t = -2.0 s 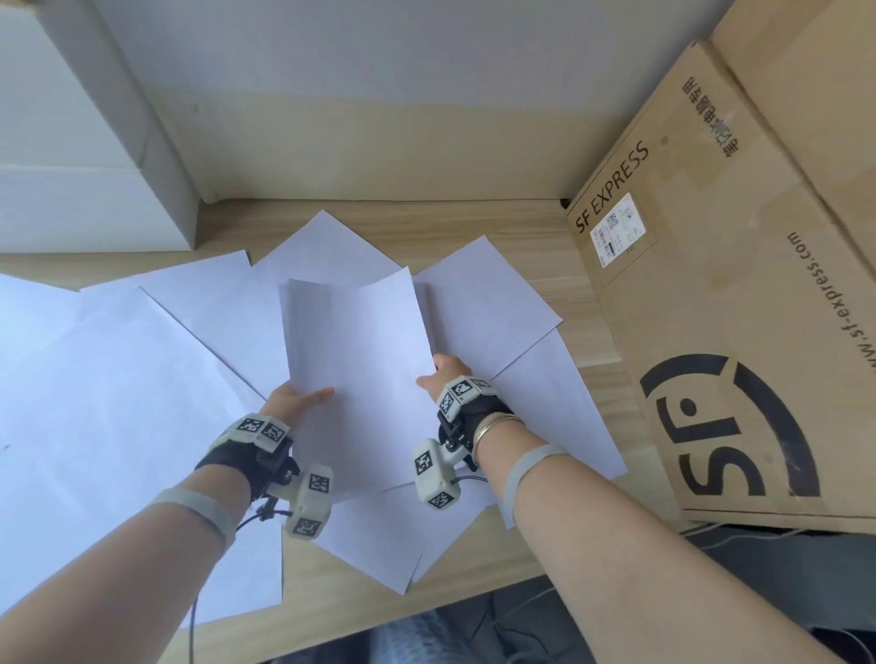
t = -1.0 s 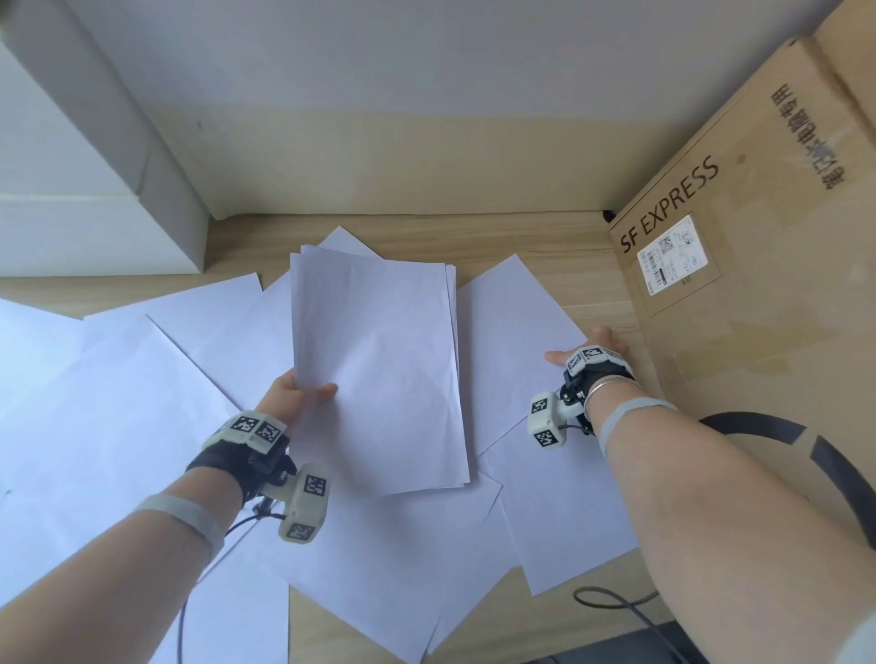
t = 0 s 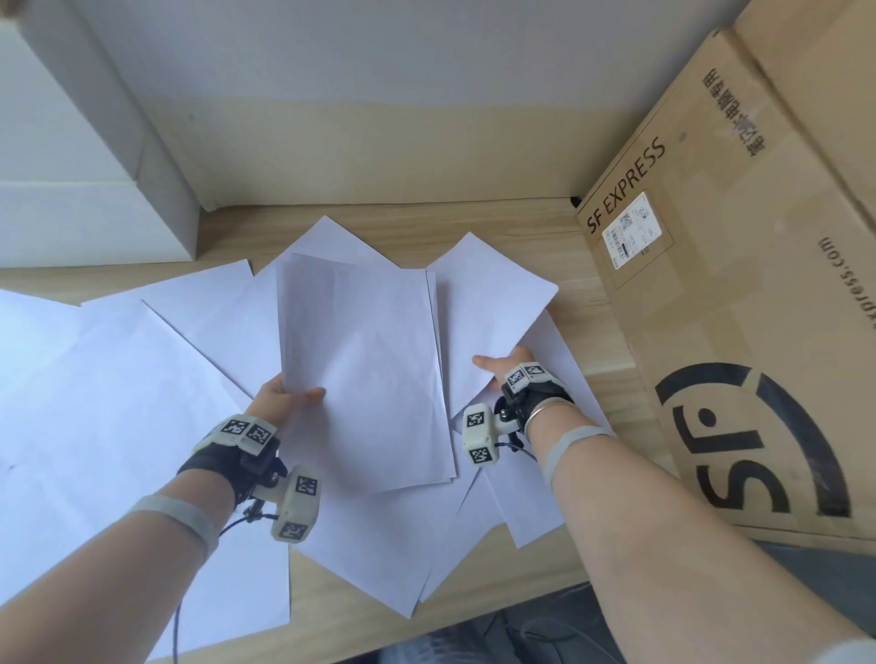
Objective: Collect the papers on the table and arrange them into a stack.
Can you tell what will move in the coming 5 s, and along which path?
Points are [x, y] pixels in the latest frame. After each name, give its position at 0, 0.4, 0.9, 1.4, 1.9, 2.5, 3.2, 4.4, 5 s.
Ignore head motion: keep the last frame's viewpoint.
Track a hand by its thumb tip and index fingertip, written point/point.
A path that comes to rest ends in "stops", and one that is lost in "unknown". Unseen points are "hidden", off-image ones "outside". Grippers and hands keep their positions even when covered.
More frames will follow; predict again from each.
stack of white papers: [364, 375] [375, 390] [378, 401] [381, 401] [381, 403] [377, 410] [312, 386] [266, 422] [271, 432]
white paper sheet: [479, 315] [505, 399] [510, 415] [523, 411] [556, 348] [399, 396] hidden hidden hidden
white paper sheet: [541, 438] [541, 438] [544, 444] [539, 431] [542, 381] hidden hidden hidden hidden
white paper sheet: [383, 527] [383, 527] [383, 527] [383, 527] [383, 527] [383, 527] [383, 527] [432, 361] [343, 384]
left hand: [320, 392]/[321, 387] [331, 409]/[331, 402] [332, 419]/[333, 414] [335, 418]/[336, 412] [338, 421]/[336, 407] [344, 401]/[328, 401] [263, 420]/[260, 407] [224, 464]/[217, 442] [220, 448]/[212, 443]
right hand: [465, 359]/[483, 360] [559, 394]/[562, 381] [547, 400]/[574, 377] [579, 382]/[579, 376] [623, 342]/[616, 325] [472, 371]/[483, 330] [432, 385]/[418, 373] [492, 341]/[486, 342] [392, 368]/[394, 361]

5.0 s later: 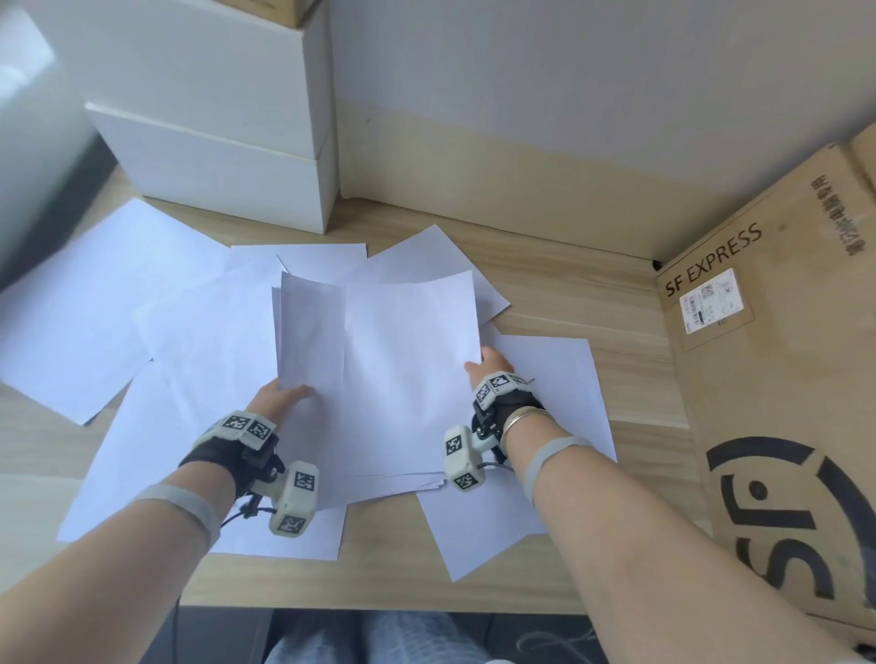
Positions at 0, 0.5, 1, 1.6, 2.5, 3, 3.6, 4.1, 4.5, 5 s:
stack of white papers: [356, 390] [367, 364] [378, 233] [367, 279] [359, 283] [289, 298] [191, 344] [203, 345] [246, 332] [255, 337]
white paper sheet: [431, 271] [431, 271] [431, 271] [431, 271] [431, 271] [431, 271] [431, 271] [431, 271] [431, 271] [406, 289]
white paper sheet: [226, 342] [226, 342] [226, 342] [226, 342] [226, 342] [226, 342] [226, 342] [310, 326] [382, 338] [393, 335]
left hand: [315, 390]/[303, 387] [329, 387]/[323, 373] [334, 272]/[316, 253] [272, 150]/[277, 160] [319, 313]/[308, 311] [254, 326]/[246, 317] [141, 382]/[139, 370] [153, 380]/[152, 363] [197, 363]/[204, 346] [212, 372]/[218, 356]
right hand: [472, 364]/[471, 360] [417, 370]/[441, 345] [445, 272]/[448, 257] [415, 263]/[428, 240] [400, 308]/[431, 307] [336, 309]/[347, 305] [312, 343]/[304, 312] [320, 339]/[335, 332] [393, 302]/[395, 292] [390, 297]/[380, 272]

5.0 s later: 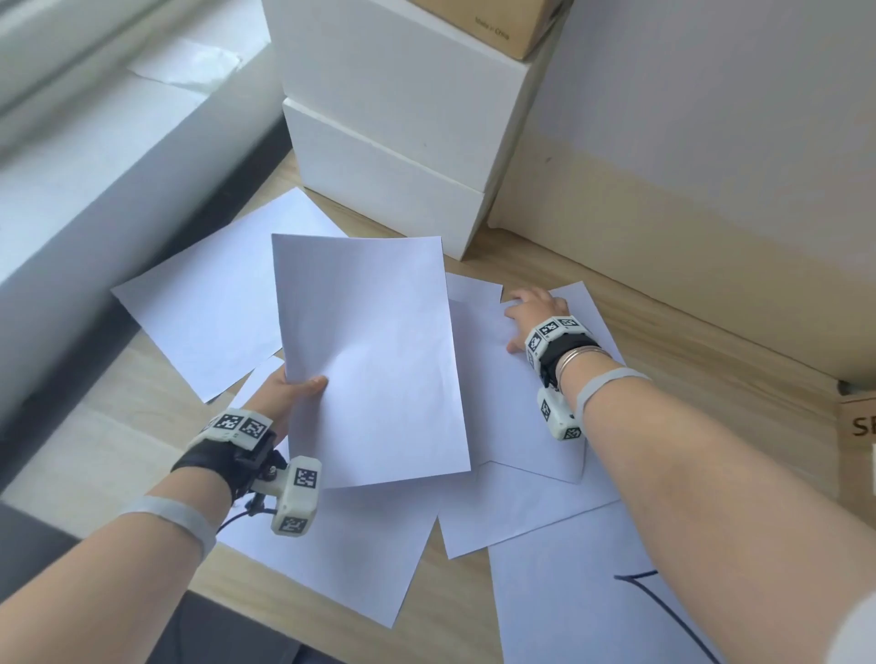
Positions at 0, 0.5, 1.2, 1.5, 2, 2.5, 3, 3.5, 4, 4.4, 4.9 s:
stack of white papers: [371, 359] [383, 372] [379, 389] [383, 395] [397, 414] [400, 431] [397, 401] [353, 395] [357, 397] [359, 410] [350, 417]
white paper sheet: [547, 363] [555, 369] [545, 391] [549, 405] [559, 397] [426, 435] hidden hidden hidden hidden hidden
white paper sheet: [500, 383] [524, 391] [538, 394] [561, 397] [614, 372] [454, 466] hidden hidden hidden hidden hidden
white paper sheet: [472, 292] [472, 292] [472, 292] [472, 292] [472, 292] [472, 292] [472, 292] [442, 331] [483, 357] [517, 351] [444, 381]
left hand: [323, 383]/[332, 368] [338, 392]/[346, 377] [335, 411]/[340, 393] [337, 418]/[343, 399] [348, 433]/[349, 415] [364, 422]/[357, 416] [356, 429]/[348, 415] [311, 427]/[309, 410] [315, 428]/[311, 413] [313, 438]/[308, 424] [314, 433]/[304, 422]
right hand: [511, 346]/[506, 315] [516, 345]/[511, 322] [546, 329]/[536, 322] [588, 332]/[570, 329] [669, 357]/[655, 345] [510, 400]/[505, 370] [458, 387]/[482, 344] [462, 360]/[499, 328] [543, 355]/[547, 353] [581, 359]/[586, 357] [521, 361]/[516, 355]

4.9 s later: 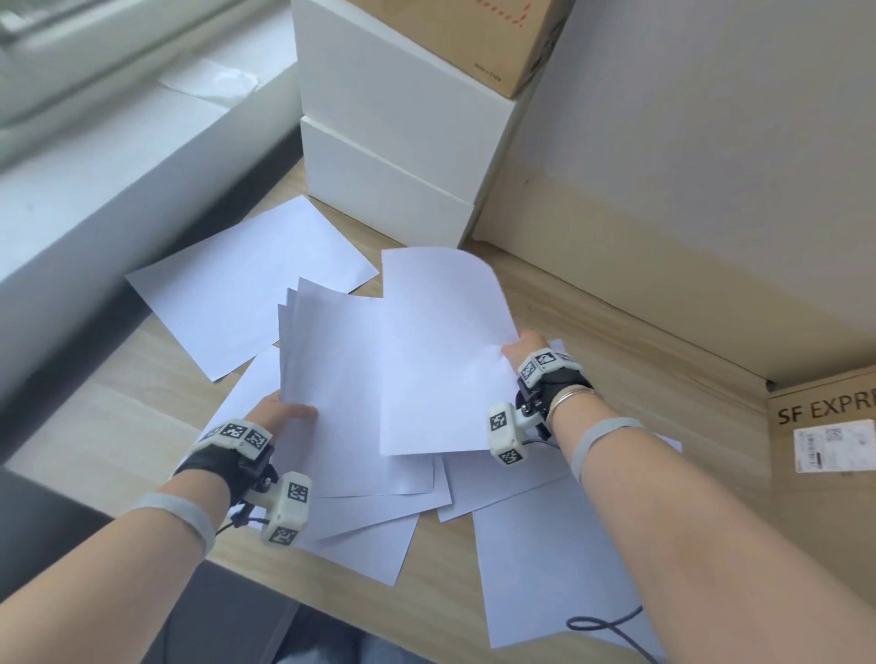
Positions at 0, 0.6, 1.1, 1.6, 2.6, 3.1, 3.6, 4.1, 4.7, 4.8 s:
stack of white papers: [349, 400] [366, 394] [417, 264] [427, 301] [413, 320] [418, 304] [376, 322] [286, 365] [275, 386] [279, 384]
white paper sheet: [315, 493] [315, 493] [315, 493] [315, 493] [315, 493] [315, 493] [315, 493] [315, 493] [305, 536] [308, 533]
left hand: [317, 412]/[305, 405] [330, 411]/[331, 394] [378, 299]/[365, 281] [354, 179]/[361, 211] [368, 348]/[364, 310] [383, 339]/[370, 331] [335, 346]/[336, 334] [234, 397]/[232, 387] [224, 415]/[226, 404] [228, 411]/[232, 396]
right hand: [505, 349]/[499, 346] [419, 379]/[452, 343] [481, 280]/[488, 264] [475, 296]/[492, 275] [442, 353]/[459, 335] [448, 348]/[465, 351] [415, 345]/[436, 345] [388, 394]/[379, 392] [376, 442]/[381, 405] [377, 437]/[379, 405]

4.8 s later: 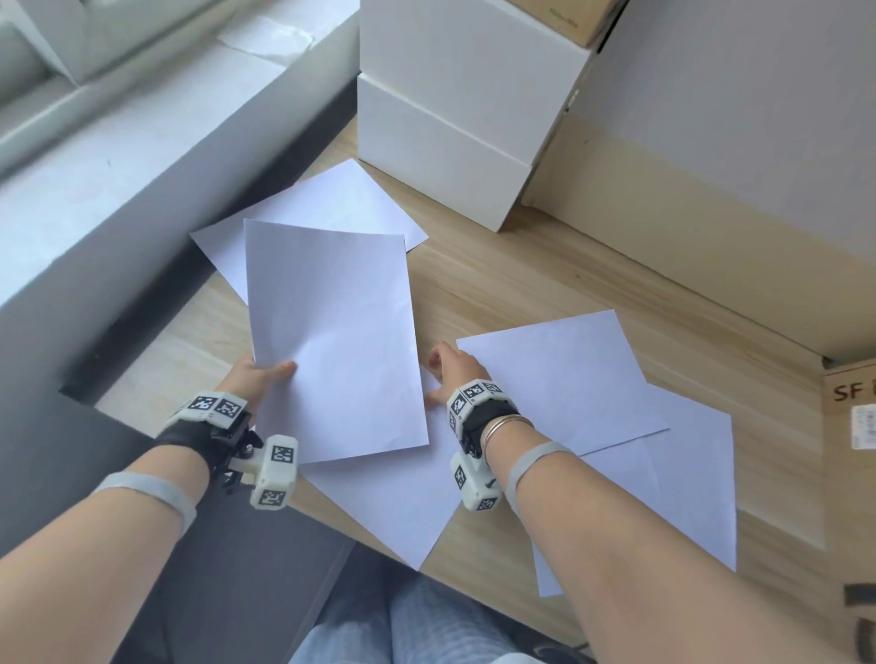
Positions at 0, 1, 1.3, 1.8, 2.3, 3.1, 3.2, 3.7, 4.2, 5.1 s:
stack of white papers: [337, 342] [410, 333] [416, 333] [420, 336] [425, 346] [427, 351] [424, 347] [374, 303] [270, 315] [348, 327]
white paper sheet: [309, 226] [309, 226] [309, 226] [309, 226] [309, 226] [309, 226] [309, 226] [309, 226] [339, 222] [449, 331]
white paper sheet: [383, 472] [548, 377] [562, 374] [604, 345] [635, 295] [481, 311] [475, 305] hidden hidden hidden
white paper sheet: [558, 387] [578, 375] [577, 382] [586, 384] [589, 350] [448, 360] [447, 355] hidden hidden hidden
left hand: [291, 365]/[293, 352] [371, 347]/[364, 348] [378, 347]/[370, 349] [384, 349]/[375, 348] [389, 358]/[377, 355] [402, 346]/[382, 344] [402, 350]/[382, 346] [337, 324]/[323, 316] [227, 346]/[220, 336] [304, 350]/[297, 344]
right hand: [430, 396]/[431, 366] [551, 359]/[542, 343] [546, 360]/[543, 343] [593, 329]/[579, 310] [672, 317]/[658, 303] [483, 349]/[488, 329] [474, 351]/[493, 326] [473, 297]/[457, 299] [377, 279]/[356, 263] [498, 316]/[478, 322]

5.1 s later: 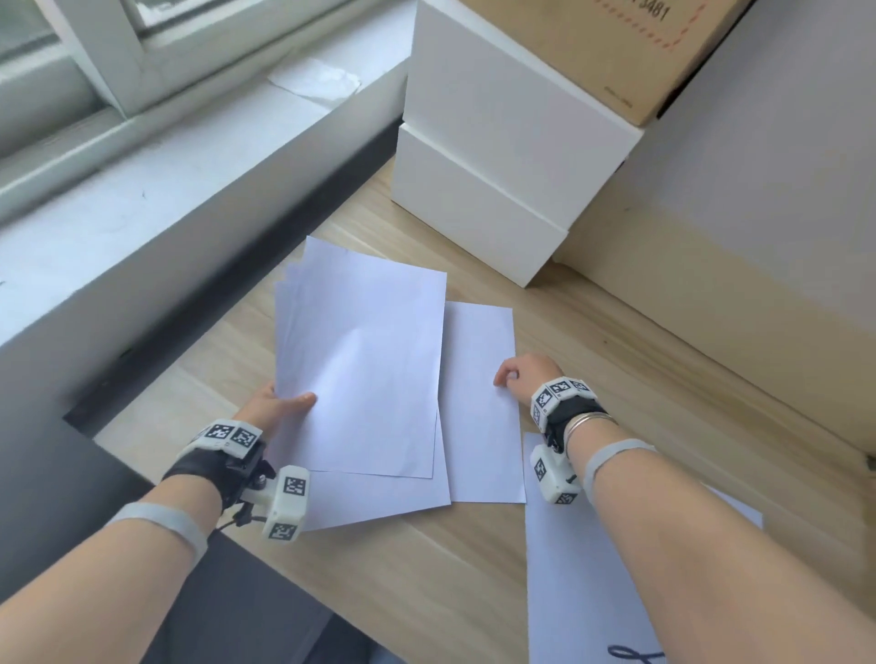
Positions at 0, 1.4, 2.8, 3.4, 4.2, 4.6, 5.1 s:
stack of white papers: [361, 376] [390, 391] [500, 445] [487, 444] [518, 456] [550, 469] [555, 478]
white paper sheet: [732, 518] [732, 518] [732, 518] [732, 518] [732, 518] [732, 518] outside
white paper sheet: [595, 568] [595, 568] [660, 587] [610, 493] hidden hidden hidden
white paper sheet: [465, 400] [498, 399] [628, 525] [590, 441] hidden hidden hidden
left hand: [314, 398]/[307, 389] [342, 407]/[343, 387] [462, 449]/[448, 429] [459, 452]/[442, 431] [482, 446]/[465, 430] [515, 453]/[506, 437] [527, 461]/[510, 446]
right hand: [518, 381]/[496, 384] [521, 393]/[542, 392] [731, 544]/[719, 506] [694, 473]/[677, 452] [641, 483]/[632, 459] [713, 588]/[759, 585] [727, 608]/[772, 613]

